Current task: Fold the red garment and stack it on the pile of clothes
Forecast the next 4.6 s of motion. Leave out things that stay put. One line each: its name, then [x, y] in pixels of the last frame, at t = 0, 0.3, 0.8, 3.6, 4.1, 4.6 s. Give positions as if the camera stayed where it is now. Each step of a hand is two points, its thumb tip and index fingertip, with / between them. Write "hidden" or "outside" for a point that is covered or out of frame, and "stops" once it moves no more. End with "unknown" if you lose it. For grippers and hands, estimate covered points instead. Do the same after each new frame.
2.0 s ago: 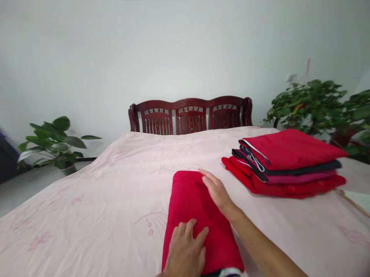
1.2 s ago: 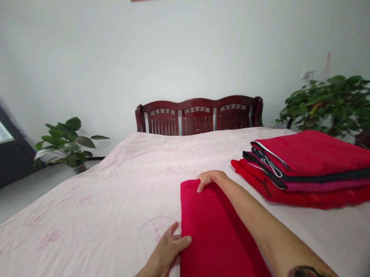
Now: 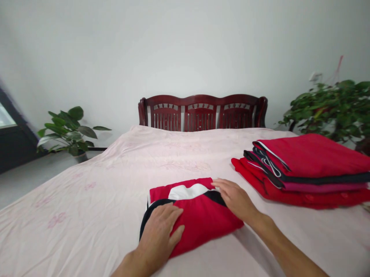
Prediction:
red track jacket with navy and white sleeves: [191, 215] [187, 217] [188, 217] hidden hidden [331, 154]
left hand: [181, 226]/[184, 211] [179, 220]/[180, 200] [167, 205]/[170, 197] unknown
right hand: [221, 190]/[209, 185] [193, 211]/[188, 196] [207, 196]/[200, 189] unknown

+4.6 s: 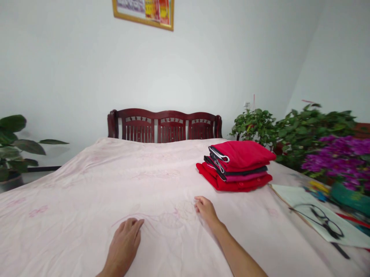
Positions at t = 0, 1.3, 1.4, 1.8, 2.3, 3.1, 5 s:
red track jacket with navy and white sleeves: [243, 152] [243, 152] [243, 152] [243, 152] [243, 152] [243, 152] [243, 144]
left hand: [137, 229]/[143, 220] [105, 236]/[105, 221] unknown
right hand: [197, 201]/[194, 197] [197, 205]/[193, 202] [197, 205]/[193, 202] [197, 205]/[193, 202] [197, 206]/[193, 203] [197, 206]/[193, 203] [236, 141]/[240, 133]

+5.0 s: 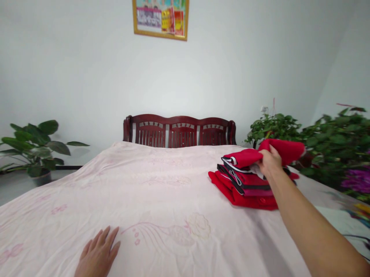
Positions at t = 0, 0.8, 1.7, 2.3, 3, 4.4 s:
red track jacket with navy and white sleeves: [265, 154] [170, 228] [151, 226] [144, 234] [155, 226] [157, 228]
left hand: [113, 245]/[116, 229] [115, 233]/[119, 223] [86, 215]/[89, 211] [140, 218]/[147, 209] unknown
right hand: [256, 150]/[261, 141] [189, 205]/[184, 202] [183, 218]/[182, 210] [208, 204]/[206, 210] [205, 207]/[201, 204] [209, 202]/[208, 203]

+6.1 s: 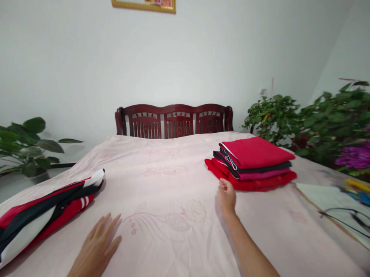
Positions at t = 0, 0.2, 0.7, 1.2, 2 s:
folded red garment with white piping: [256, 152] [256, 152] [256, 151] [193, 214] hidden
right hand: [221, 184]/[221, 179] [241, 175]/[243, 164] [244, 158]/[245, 155] [188, 177]/[188, 180] unknown

